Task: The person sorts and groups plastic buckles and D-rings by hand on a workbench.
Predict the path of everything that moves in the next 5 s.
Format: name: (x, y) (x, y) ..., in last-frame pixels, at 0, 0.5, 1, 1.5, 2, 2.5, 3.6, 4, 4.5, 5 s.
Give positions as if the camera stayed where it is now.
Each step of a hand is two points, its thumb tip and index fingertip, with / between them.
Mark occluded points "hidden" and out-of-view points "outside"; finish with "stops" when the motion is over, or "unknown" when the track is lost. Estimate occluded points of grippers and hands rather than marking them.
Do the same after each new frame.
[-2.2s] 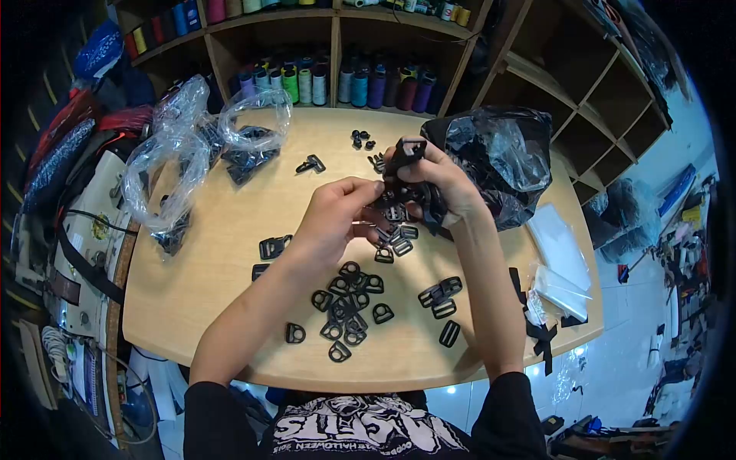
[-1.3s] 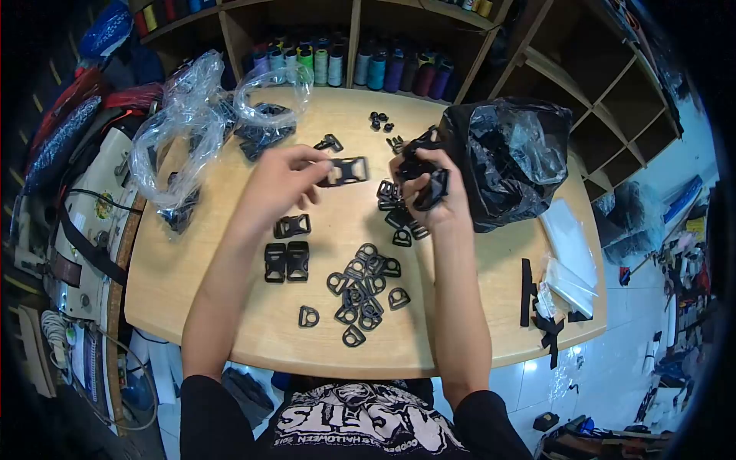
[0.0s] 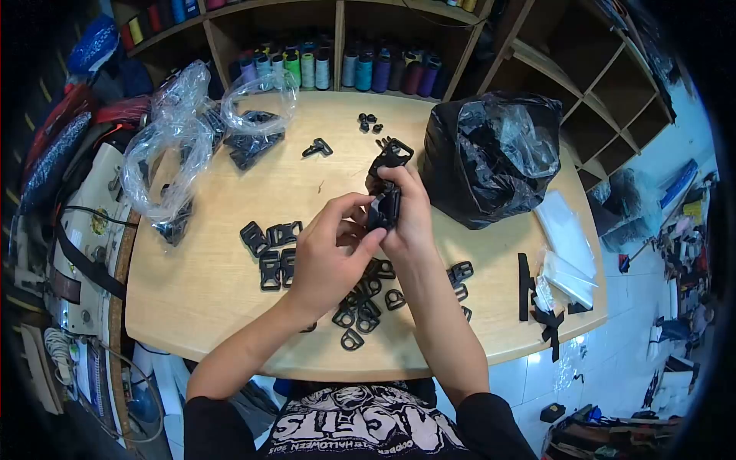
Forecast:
handful of mixed black plastic fittings: (386, 190) (387, 190) (392, 192) (403, 193) (402, 198) (459, 219) (445, 229) (449, 238) (452, 235) (458, 235)
black rounded ladder-lock buckle: (378, 212) (373, 196) (346, 190) (349, 213) hidden hidden (359, 188) (343, 206) (279, 173) (324, 159)
left hand: (378, 239)/(368, 201) (363, 211)/(361, 199) (338, 185)/(339, 185) (357, 218)/(373, 192) (383, 232)/(398, 212) (366, 140)/(365, 130) (362, 142)/(380, 173) (337, 196)/(353, 187) (278, 177)/(280, 164) (323, 164)/(325, 157)
right hand: (384, 170)/(387, 166) (387, 162)/(385, 168) (396, 161)/(389, 164) (405, 161)/(396, 165) (399, 166)/(389, 171) (468, 189)/(442, 177) (446, 200)/(424, 191) (454, 205)/(432, 193) (457, 207)/(448, 201) (461, 210)/(444, 199)

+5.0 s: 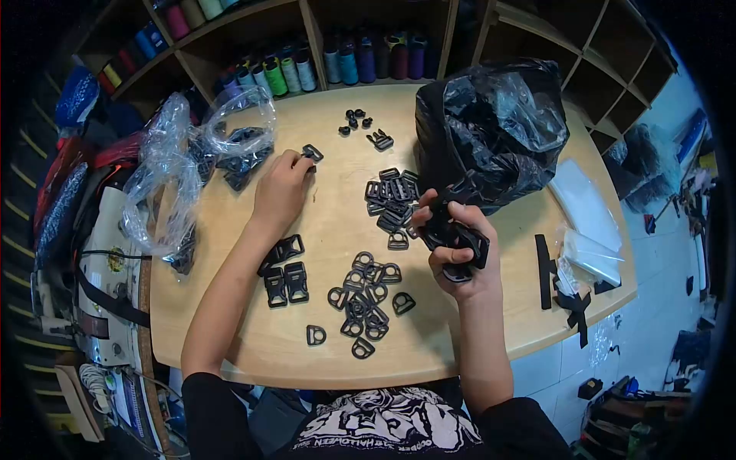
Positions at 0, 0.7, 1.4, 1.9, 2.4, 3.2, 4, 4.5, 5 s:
handful of mixed black plastic fittings: (455, 233) (458, 239) (431, 245) (376, 281) (377, 268) (411, 256) (390, 275) (381, 298) (368, 319)
black rounded ladder-lock buckle: (309, 169) (284, 178) (280, 182) stops
black side-release buckle: hidden hidden (427, 201) (287, 249) hidden hidden (279, 260) stops
black rounded ladder-lock buckle: hidden hidden hidden hidden hidden (401, 232) (379, 239) (317, 203) (303, 198)
left hand: (310, 174)/(310, 166) (299, 169)/(283, 153) (357, 168)/(358, 164) (280, 235)/(279, 236) (308, 244)/(310, 228) (313, 244)/(314, 233) (366, 249)/(360, 232) (296, 202)/(307, 197) (284, 199)/(292, 196)
right hand: (454, 205)/(436, 195) (459, 205)/(448, 193) (427, 218)/(412, 200) (362, 235)/(345, 244) (371, 218)/(345, 238) (407, 205)/(375, 222) (390, 212)/(361, 242) (378, 263)/(362, 266) (373, 277)/(349, 294)

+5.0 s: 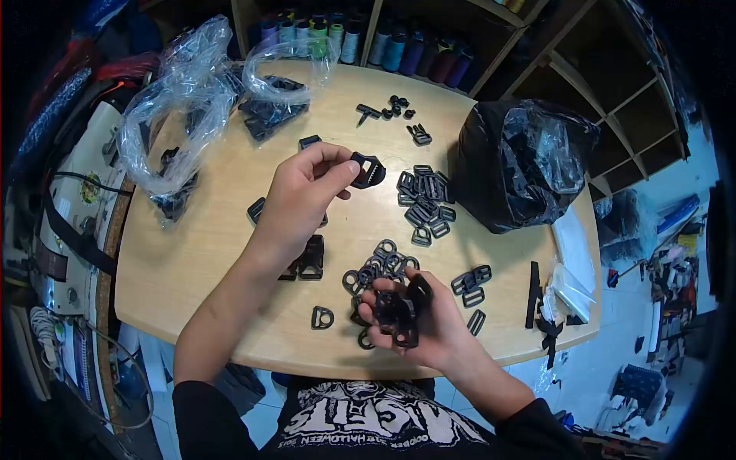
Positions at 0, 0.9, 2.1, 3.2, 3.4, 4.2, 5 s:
handful of mixed black plastic fittings: (399, 310) (424, 227) (437, 235) (419, 249) (418, 251) (420, 247) (493, 268)
black rounded ladder-lock buckle: (366, 170) (327, 160) (300, 161) stops
black side-release buckle: hidden (422, 224) (428, 232) (276, 217) stops
black rounded ladder-lock buckle: hidden hidden hidden (422, 250) (420, 253) (412, 239) (294, 133)
black plastic D-ring: hidden hidden (436, 260) (423, 271) (420, 274) (425, 273) (489, 287)
left hand: (353, 165)/(356, 164) (321, 150)/(324, 145) (297, 139)/(291, 131) (252, 235)/(264, 212) (275, 246)/(293, 222) (377, 249)/(402, 231) (294, 154)/(296, 116)
right hand: (410, 269)/(385, 282) (451, 198)/(429, 182) (463, 201)/(432, 197) (437, 206)/(412, 216) (435, 208)/(410, 218) (436, 211)/(411, 220) (504, 238)/(496, 238)

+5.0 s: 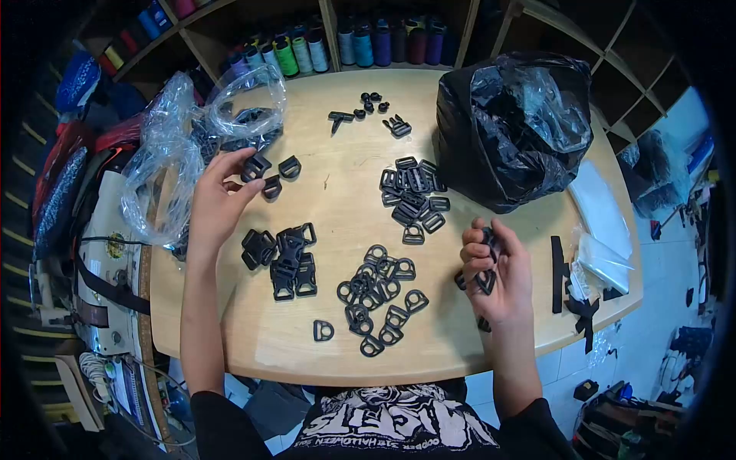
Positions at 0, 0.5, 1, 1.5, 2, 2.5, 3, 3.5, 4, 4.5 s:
handful of mixed black plastic fittings: (488, 259) (439, 261) (412, 252) (424, 257) (407, 266) (395, 294) hidden hidden hidden hidden
black rounded ladder-lock buckle: (255, 167) (268, 174) stops
black plastic D-ring: (485, 281) (438, 285) (412, 291) (360, 287) hidden hidden hidden hidden hidden hidden
black plastic D-ring: (323, 331) (323, 331) (323, 330) (322, 329) (322, 328) (348, 313) hidden hidden hidden hidden
pile of black D-rings: (377, 297) (377, 297) (377, 297) (377, 297) (377, 297) (375, 302) (376, 321) (390, 303) (368, 291) (388, 309)
group of black strap sliders: (463, 282) (463, 282) (463, 282) (463, 282) (463, 282) (463, 282) (463, 282) (478, 279) (482, 279) (493, 279)
left hand: (261, 185)/(254, 150) (270, 182)/(257, 155) (387, 304)/(400, 283) (362, 303)/(364, 292) (342, 375)/(332, 340) (365, 369)/(355, 322) (390, 355)/(361, 287) (401, 329)/(376, 259) (427, 346)/(440, 301) (418, 391)/(417, 386)
right hand: (498, 221)/(484, 224) (451, 224)/(432, 230) (432, 225)/(405, 230) (442, 230)/(411, 232) (422, 241)/(389, 250) (390, 302)/(392, 277) (376, 289)/(370, 266) (469, 289)/(480, 256) (474, 280)/(479, 262) (542, 241)/(541, 227)

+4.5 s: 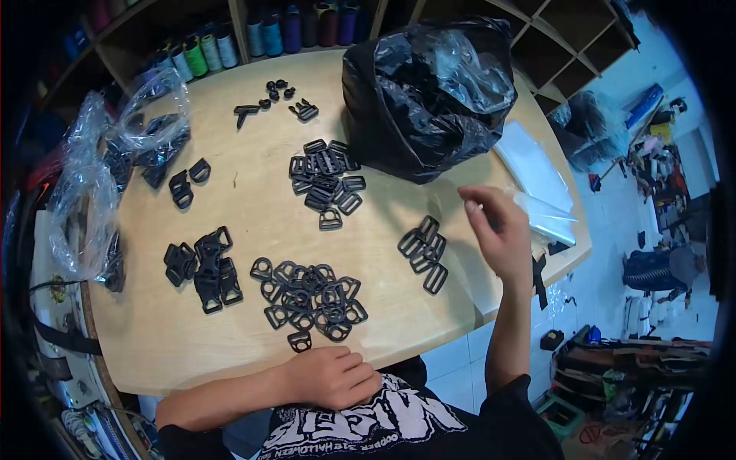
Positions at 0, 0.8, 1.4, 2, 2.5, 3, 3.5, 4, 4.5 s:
black plastic D-ring: (330, 220) (330, 220) (333, 214) (328, 266) stops
handful of black plastic buckles: hidden hidden hidden hidden hidden (442, 75) (303, 185) stops
left hand: (370, 382)/(366, 377) (361, 377)/(366, 368) (331, 243)/(327, 231) (321, 250)/(312, 247) (233, 112)/(246, 132) (310, 137)/(329, 153) (252, 148)/(316, 144) (264, 154)/(316, 150) (264, 149)/(318, 146)
right hand: (469, 205)/(467, 191) (448, 83)/(441, 70) (412, 105)/(407, 74) (408, 102)/(400, 79) (408, 99)/(409, 82) (450, 79)/(438, 57) (329, 207)/(281, 173) (438, 63)/(438, 52) (418, 115)/(415, 69)

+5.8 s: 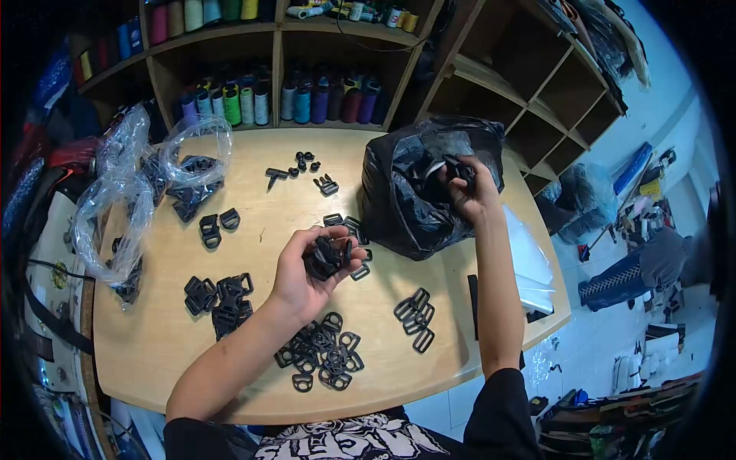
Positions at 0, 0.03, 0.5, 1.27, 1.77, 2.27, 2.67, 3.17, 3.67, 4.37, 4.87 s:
handful of black plastic buckles: (328, 256) (328, 257) (330, 259) (274, 286) (260, 291) (246, 283) (266, 283) (243, 283) (130, 250) (191, 266) (186, 260)
black strap slider: hidden hidden hidden hidden hidden hidden (291, 243) (317, 332) hidden hidden hidden
black strap adjuster buckle: hidden hidden hidden hidden hidden hidden (283, 310) (273, 313) (275, 255) hidden hidden
black side-release buckle: hidden hidden hidden hidden hidden hidden (254, 284) (233, 291) (124, 263) (185, 274) (218, 239)
left hand: (314, 227)/(344, 231) (314, 227)/(344, 231) (316, 230)/(346, 234) (268, 254)/(305, 246) (247, 245)/(279, 234) unknown
right hand: (460, 155)/(454, 160) (462, 156)/(454, 161) (461, 154)/(447, 154) (256, 284)/(259, 269) (240, 294)/(246, 275) (250, 314)/(253, 286) (301, 279)/(293, 250) (292, 327)/(287, 310) (284, 242)/(284, 247) (201, 284)/(196, 262) (224, 236)/(224, 242)

